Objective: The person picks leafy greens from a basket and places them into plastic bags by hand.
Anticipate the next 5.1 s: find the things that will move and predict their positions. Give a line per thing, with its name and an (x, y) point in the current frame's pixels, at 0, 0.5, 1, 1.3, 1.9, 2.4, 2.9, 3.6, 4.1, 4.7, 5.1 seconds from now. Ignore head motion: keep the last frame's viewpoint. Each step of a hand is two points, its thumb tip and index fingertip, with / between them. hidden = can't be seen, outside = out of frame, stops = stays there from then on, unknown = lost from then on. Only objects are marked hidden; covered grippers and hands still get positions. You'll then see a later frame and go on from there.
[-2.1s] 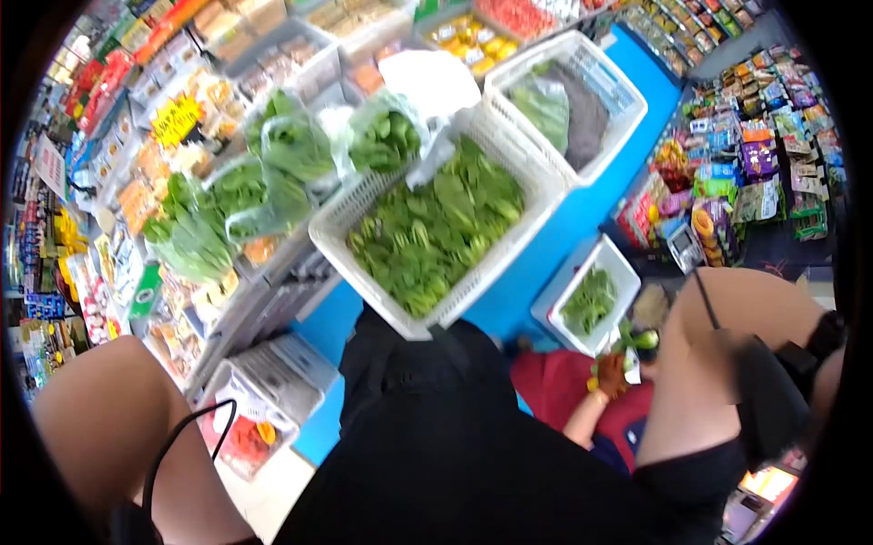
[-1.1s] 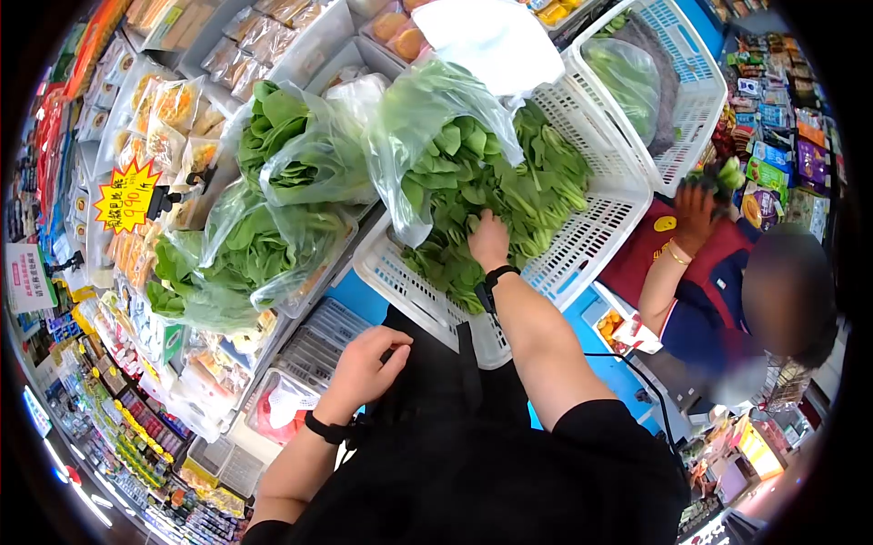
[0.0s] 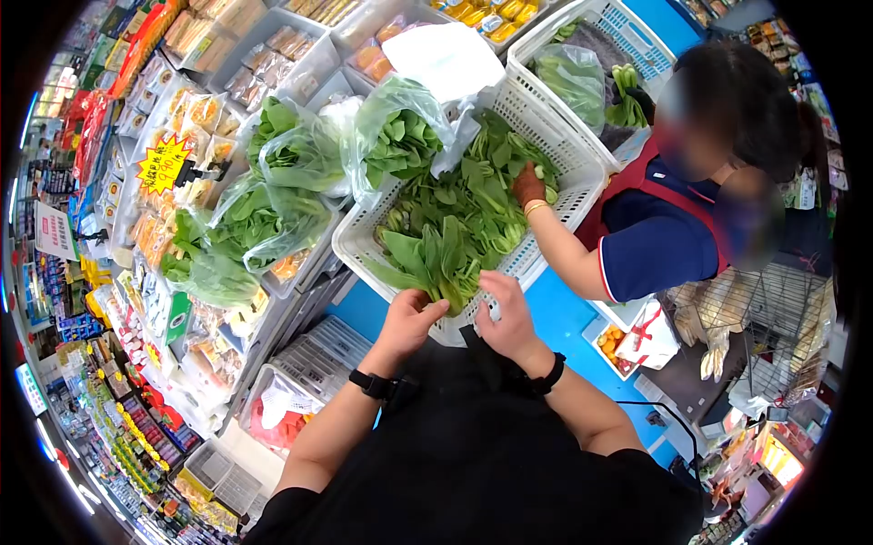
clear plastic bag of greens: (400, 139) (400, 139) (400, 139) (389, 126) (380, 127) (367, 119) (392, 135) (367, 125) (393, 124) (367, 54) (355, 39)
bok choy head: (434, 266) (450, 278) (450, 206) (397, 166) (357, 167) (365, 136) hidden hidden hidden hidden hidden
left hand: (444, 301)/(446, 289) (438, 298)/(431, 266) (374, 198)/(361, 177) (344, 179)/(342, 172) (335, 198)/(326, 169) (344, 178)/(334, 139) (342, 200)/(340, 173) (332, 171)/(331, 147) (318, 133)/(313, 114) (262, 20)/(285, 18) outside
right hand: (481, 302)/(480, 280) (445, 308)/(447, 229) (445, 208)/(474, 185) (394, 172)/(416, 157) (357, 166)/(357, 149) (365, 155)/(358, 135) (374, 195)/(379, 182) (359, 133)/(352, 110) (425, 114)/(443, 111) outside outside

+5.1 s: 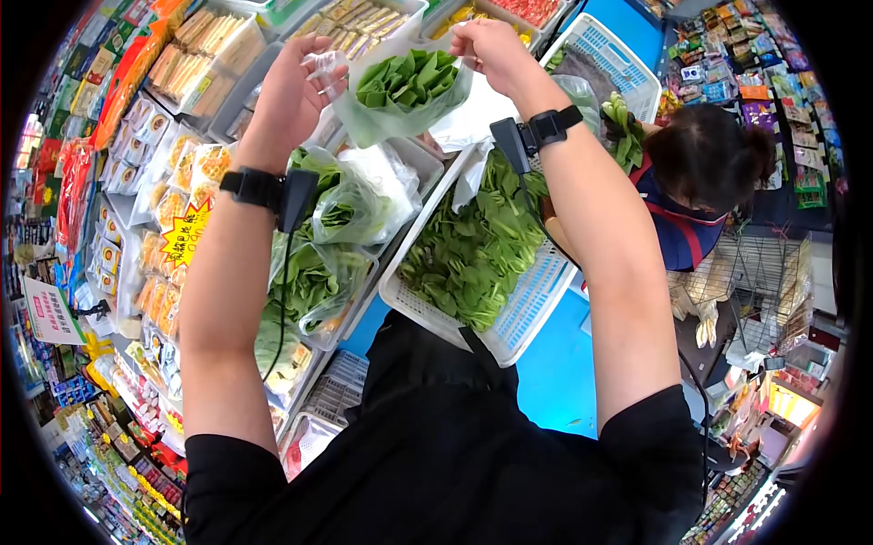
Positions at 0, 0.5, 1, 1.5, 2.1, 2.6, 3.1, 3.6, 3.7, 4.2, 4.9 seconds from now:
clear plastic bag of greens: (402, 90) (432, 158) (436, 165) (436, 165) (436, 165) (436, 165) (436, 165) (436, 165) (436, 165) (436, 165) (424, 157)
bok choy head: hidden hidden hidden hidden hidden (449, 277) (474, 272) (483, 253) (478, 252) (485, 248) (417, 189)
left hand: (310, 37)/(328, 39) (424, 211)/(427, 202) (413, 243)/(412, 223) (405, 300)/(405, 294) (391, 314)/(390, 308) (388, 315)/(387, 309) (455, 283)/(448, 267) (432, 251)/(444, 245) (430, 249)/(443, 244) (439, 243)/(432, 220) (418, 244)/(394, 206)
right hand: (455, 28)/(452, 35) (489, 115)/(489, 120) (510, 144)/(516, 130) (502, 291)/(501, 290) (473, 274)/(479, 267) (454, 279)/(458, 271) (485, 287)/(490, 272) (527, 269)/(538, 257) (529, 259)/(541, 242) (502, 252)/(496, 235) (420, 185)/(416, 177)

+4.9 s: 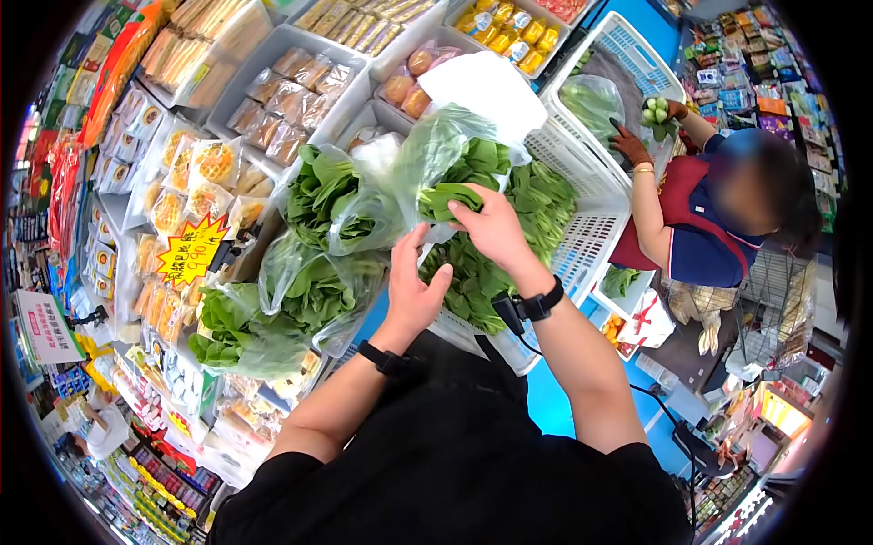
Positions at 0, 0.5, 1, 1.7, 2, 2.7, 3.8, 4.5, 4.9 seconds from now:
bok choy head: (447, 202) (424, 199) hidden hidden hidden hidden hidden hidden hidden
left hand: (447, 264)/(422, 221) (446, 269)/(420, 222) (445, 269)/(431, 230) (421, 273)/(415, 254) (433, 315)/(430, 306) (432, 325)/(428, 316) (461, 312)/(458, 304) (435, 317)/(432, 311) (432, 315)/(429, 311)
right hand: (452, 198)/(446, 188) (422, 202)/(421, 189) (412, 196)/(414, 192) (498, 264)/(497, 262) (491, 310)/(496, 310) (489, 318)/(492, 312) (465, 312)/(465, 309) (496, 292)/(497, 283) (497, 295)/(508, 279)

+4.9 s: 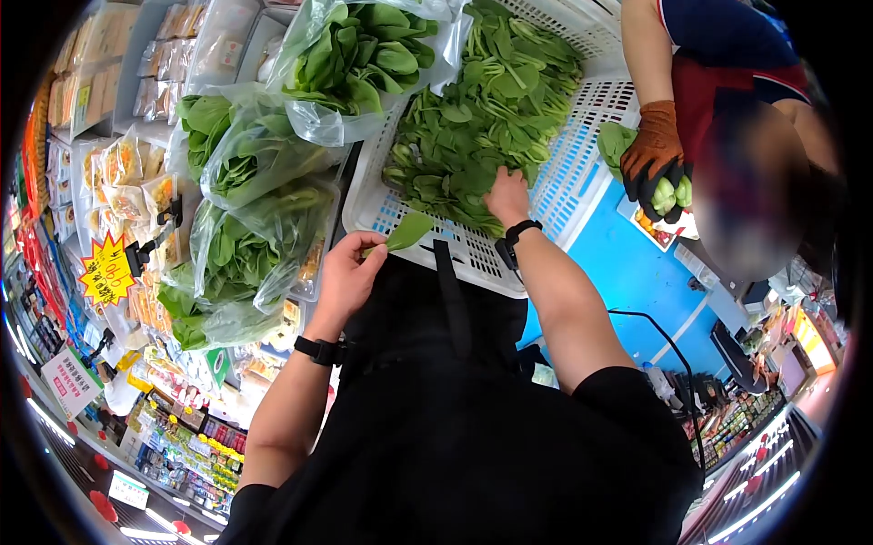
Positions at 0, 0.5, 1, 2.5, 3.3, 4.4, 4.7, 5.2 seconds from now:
single green leaf: (406, 233) (408, 230) (408, 231) (406, 183) hidden hidden hidden hidden
large bok choy head: hidden hidden hidden (516, 182) (484, 170) (472, 219) (468, 212) (498, 182)
left hand: (384, 244)/(383, 238) (383, 242)/(383, 235) (383, 245)/(382, 238) (397, 234)/(405, 225) (499, 244)/(487, 219) (448, 230)/(440, 189) (441, 227)/(432, 183) (433, 207)/(429, 172)
right hand: (491, 192)/(503, 170) (494, 184)/(503, 168) (508, 195)/(518, 177) (535, 227)/(491, 225) (502, 223)/(500, 188) (492, 231)/(482, 192) (491, 225)/(480, 183) (487, 192)/(496, 140)

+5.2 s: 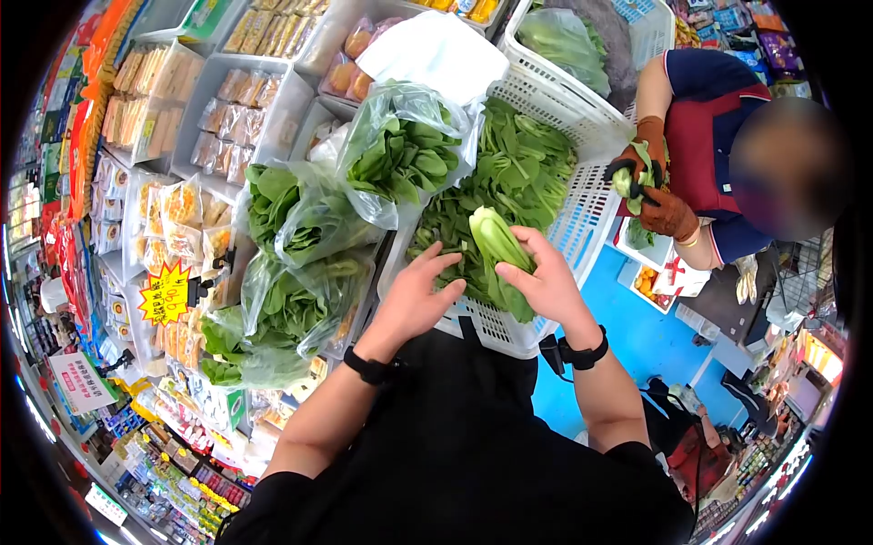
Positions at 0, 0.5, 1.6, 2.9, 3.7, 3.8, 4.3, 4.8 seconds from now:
clear plastic bag of greens: (404, 153) (405, 154) (408, 148) (401, 136) (401, 136) (401, 136) (437, 146) (429, 149)
large bok choy head: (505, 259) (456, 206) (375, 181) hidden hidden hidden hidden hidden
left hand: (457, 278)/(454, 252) (386, 240)/(370, 215) (350, 157)/(339, 156) (395, 205)/(393, 199) (498, 382)/(484, 373) (492, 327)/(473, 308) (461, 152)/(475, 129) (463, 112)/(470, 109)
right hand: (496, 266)/(503, 229) (451, 211)/(456, 177) (365, 186)/(363, 166) (483, 329)/(481, 308) (559, 392)/(551, 377) (567, 398)/(560, 383) (581, 375)/(576, 361) (566, 354)/(564, 346)

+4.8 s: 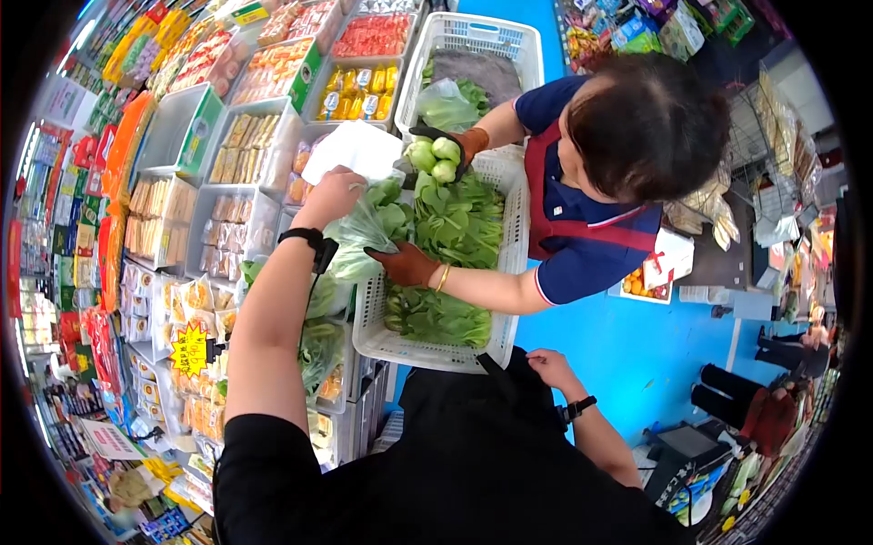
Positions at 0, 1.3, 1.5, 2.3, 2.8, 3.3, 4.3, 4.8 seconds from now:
clear plastic bag of greens: (366, 228) (356, 232) (356, 235) (351, 236) (354, 245) (357, 241) stops
left hand: (361, 191)/(367, 188) (327, 189)/(335, 170) (323, 188)/(332, 168) (317, 184)/(315, 177) (308, 193)/(306, 189) (302, 197)/(301, 196) (298, 202)/(300, 206) (298, 201)/(301, 206)
right hand: (530, 358)/(528, 352) (545, 366)/(543, 365) (542, 363)/(539, 361) (533, 356)/(531, 349) (423, 320)/(425, 316) (404, 235)/(409, 229) (385, 247)/(397, 223) (388, 254)/(400, 225)

